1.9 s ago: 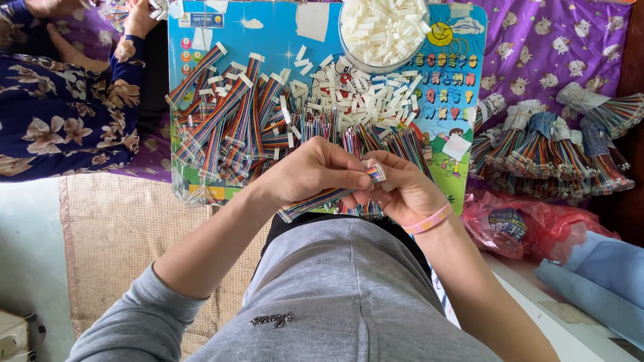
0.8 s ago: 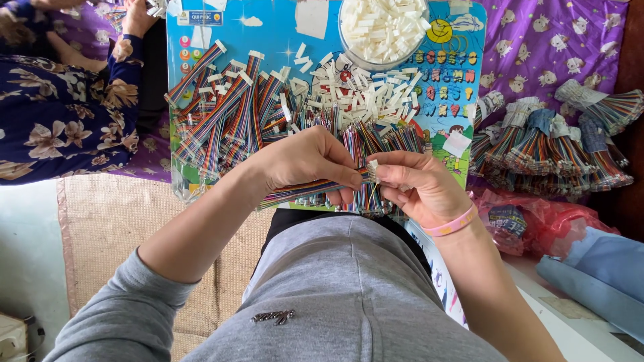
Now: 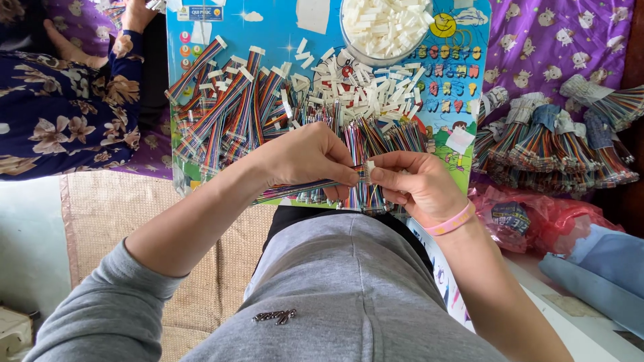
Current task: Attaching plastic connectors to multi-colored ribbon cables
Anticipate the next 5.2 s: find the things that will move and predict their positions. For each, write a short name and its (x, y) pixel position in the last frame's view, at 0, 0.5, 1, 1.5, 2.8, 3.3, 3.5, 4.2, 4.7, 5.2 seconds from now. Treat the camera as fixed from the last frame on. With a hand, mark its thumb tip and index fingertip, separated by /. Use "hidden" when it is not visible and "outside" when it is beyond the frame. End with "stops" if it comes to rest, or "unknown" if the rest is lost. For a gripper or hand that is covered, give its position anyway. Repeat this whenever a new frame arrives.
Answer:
rainbow ribbon cable: (308, 185) (311, 182) (313, 178) (316, 171) (243, 118) stops
rainbow ribbon cable: hidden hidden hidden hidden hidden (409, 161) (417, 176) (379, 125) (363, 131) (357, 191)
white plastic connector: (369, 171) (366, 172) (364, 172) (367, 164) hidden (278, 95) stops
left hand: (356, 179)/(355, 183) (345, 178)/(351, 195) (351, 174)/(347, 194) (357, 165)/(344, 176) (310, 124)/(310, 113) (385, 176)/(384, 184) (382, 160)/(381, 186) (396, 175)/(404, 201) (381, 144)/(389, 157) (392, 158)/(388, 170)
right hand: (373, 175)/(369, 166) (366, 176)/(368, 169) (362, 176)/(363, 170) (365, 167)/(365, 162) (427, 196)/(439, 197) (402, 171)/(398, 193) (433, 192)/(426, 210) (385, 183)/(383, 188) (377, 192)/(386, 201) (395, 149)/(386, 149)

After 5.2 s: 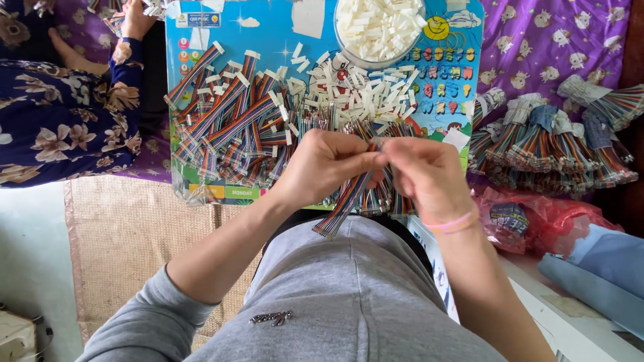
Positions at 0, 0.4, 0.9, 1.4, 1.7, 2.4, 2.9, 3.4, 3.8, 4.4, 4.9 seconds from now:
rainbow ribbon cable: (351, 191) (345, 192) (337, 173) (331, 196) (325, 195) (308, 189) (305, 189) (304, 191) (304, 190) (299, 181) (303, 179)
white plastic connector: hidden hidden hidden (366, 157) (380, 168) (371, 173) (367, 176) (366, 178) (361, 178) (357, 169) (353, 173)
left hand: (384, 158)/(381, 171) (365, 169)/(365, 176) (363, 145)/(370, 153) (370, 184)/(373, 186) (365, 186)/(371, 187) (353, 191)/(356, 191) (351, 192)/(353, 192) (350, 187)/(353, 190) (346, 182)/(349, 192) (339, 176)/(342, 192) (345, 180)/(344, 197)
right hand: (389, 149)/(380, 150) (383, 137)/(378, 163) (393, 124)/(374, 122) (376, 167)/(369, 140) (376, 185)/(367, 157) (380, 181)/(372, 168) (379, 180)/(369, 169) (372, 180)/(367, 172) (362, 182)/(365, 176) (360, 174)/(361, 166) (353, 175)/(353, 170)

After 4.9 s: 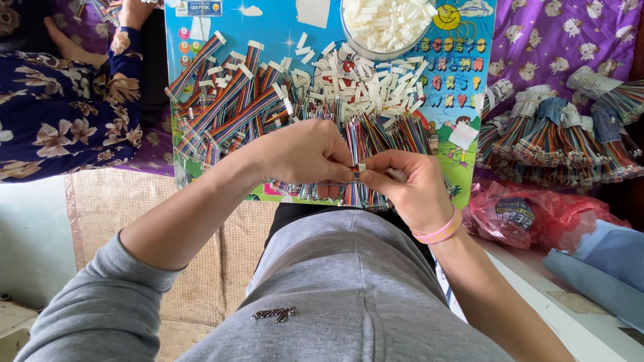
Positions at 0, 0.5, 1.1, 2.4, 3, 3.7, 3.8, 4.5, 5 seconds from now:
rainbow ribbon cable: (310, 176) (314, 164) (316, 158) (239, 96) stops
rainbow ribbon cable: hidden hidden hidden (402, 141) (375, 126) (358, 183) (352, 181) (331, 166) (337, 194)
white plastic connector: (362, 171) (366, 160) (376, 159) (270, 66) stops
left hand: (352, 177)/(351, 194) (354, 168)/(340, 181) (359, 165)/(345, 167) (400, 187)/(407, 189) (392, 164)/(397, 168) (384, 158)/(386, 163) (379, 161)/(382, 167) (355, 145)/(363, 149) (373, 187)/(379, 191)
right hand: (360, 171)/(360, 167) (365, 164)/(366, 157) (375, 159)/(372, 155) (423, 188)/(417, 184) (380, 190)/(385, 194) (391, 131)/(375, 162) (399, 134)/(380, 154) (387, 163)/(374, 145) (365, 153)/(359, 149)

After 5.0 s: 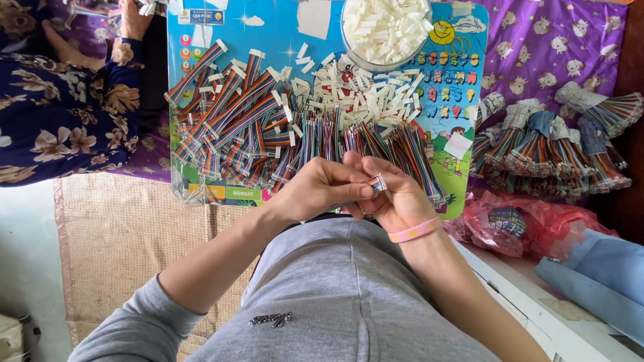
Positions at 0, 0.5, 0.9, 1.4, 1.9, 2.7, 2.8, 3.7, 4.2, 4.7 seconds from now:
rainbow ribbon cable: (337, 201) (323, 189) (324, 198) (316, 202) (315, 199) (313, 198) (312, 199) (311, 197) (313, 204) (314, 192)
white plastic connector: (378, 182) (375, 177) (375, 181) (374, 186) (376, 186) (370, 189) (369, 190) (364, 188) (359, 196) (363, 180)
left hand: (373, 194)/(378, 198) (361, 182)/(365, 183) (363, 195)/(367, 196) (356, 207)/(358, 209) (358, 202)/(362, 201) (352, 201)/(353, 203) (351, 202)/(352, 205) (352, 195)/(353, 203) (348, 202)/(350, 217) (354, 185)/(343, 198)
right hand: (365, 161)/(359, 157) (374, 187)/(360, 164) (376, 195)/(358, 175) (379, 192)/(367, 180) (383, 190)/(374, 177) (375, 194)/(367, 184) (371, 194)/(365, 183) (363, 193)/(365, 187) (356, 201)/(357, 196) (362, 185)/(364, 178)

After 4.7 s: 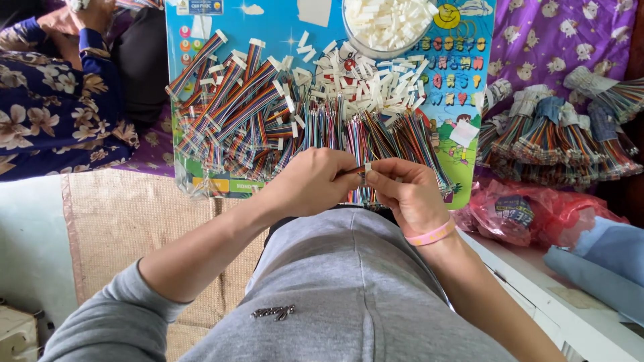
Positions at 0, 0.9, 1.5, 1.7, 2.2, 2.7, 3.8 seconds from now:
rainbow ribbon cable: (318, 183) (223, 107) stops
rainbow ribbon cable: hidden (433, 150) (383, 125) (364, 136) (374, 182) stops
white plastic connector: (367, 171) (250, 77) stops
left hand: (358, 176)/(348, 189) (373, 156)/(377, 155) (401, 149)/(403, 164) (360, 84)/(373, 90) (408, 164)/(407, 174) stops
right hand: (367, 176)/(368, 168) (449, 174)/(445, 172) (386, 189)/(388, 197) (382, 199)/(383, 209) (410, 137)/(399, 144) (412, 131)/(398, 136) (415, 128)/(390, 142)

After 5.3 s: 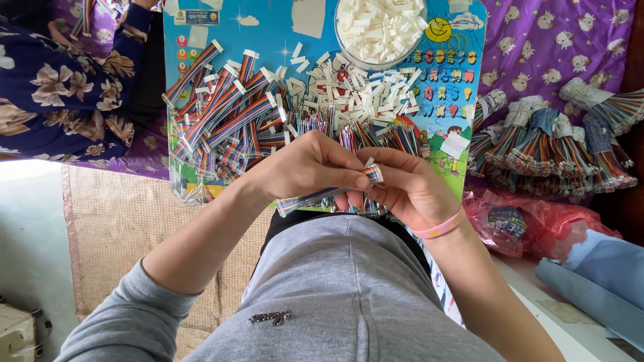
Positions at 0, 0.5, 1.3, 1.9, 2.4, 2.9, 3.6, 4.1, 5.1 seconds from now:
rainbow ribbon cable: (324, 193) (323, 200) (304, 195) (300, 196) (300, 198) (305, 187) (310, 186) (307, 181) (311, 162)
white plastic connector: (369, 163) (366, 168) (369, 182) (363, 186) (358, 195) (364, 182) (361, 180) (359, 176) (370, 165)
left hand: (366, 187)/(371, 188) (365, 200)/(370, 201) (353, 200)/(357, 199) (345, 199)/(355, 199) (345, 205)/(352, 204) (343, 181)/(348, 194) (348, 175)/(349, 185) (346, 184)/(340, 199) (352, 171)/(339, 171)
right hand: (373, 172)/(359, 155) (366, 173)/(352, 168) (377, 186)/(369, 177) (369, 189)/(364, 184) (355, 198)/(357, 193) (365, 185)/(365, 178) (359, 183)/(358, 179) (357, 179)/(356, 176) (370, 167)/(365, 162)

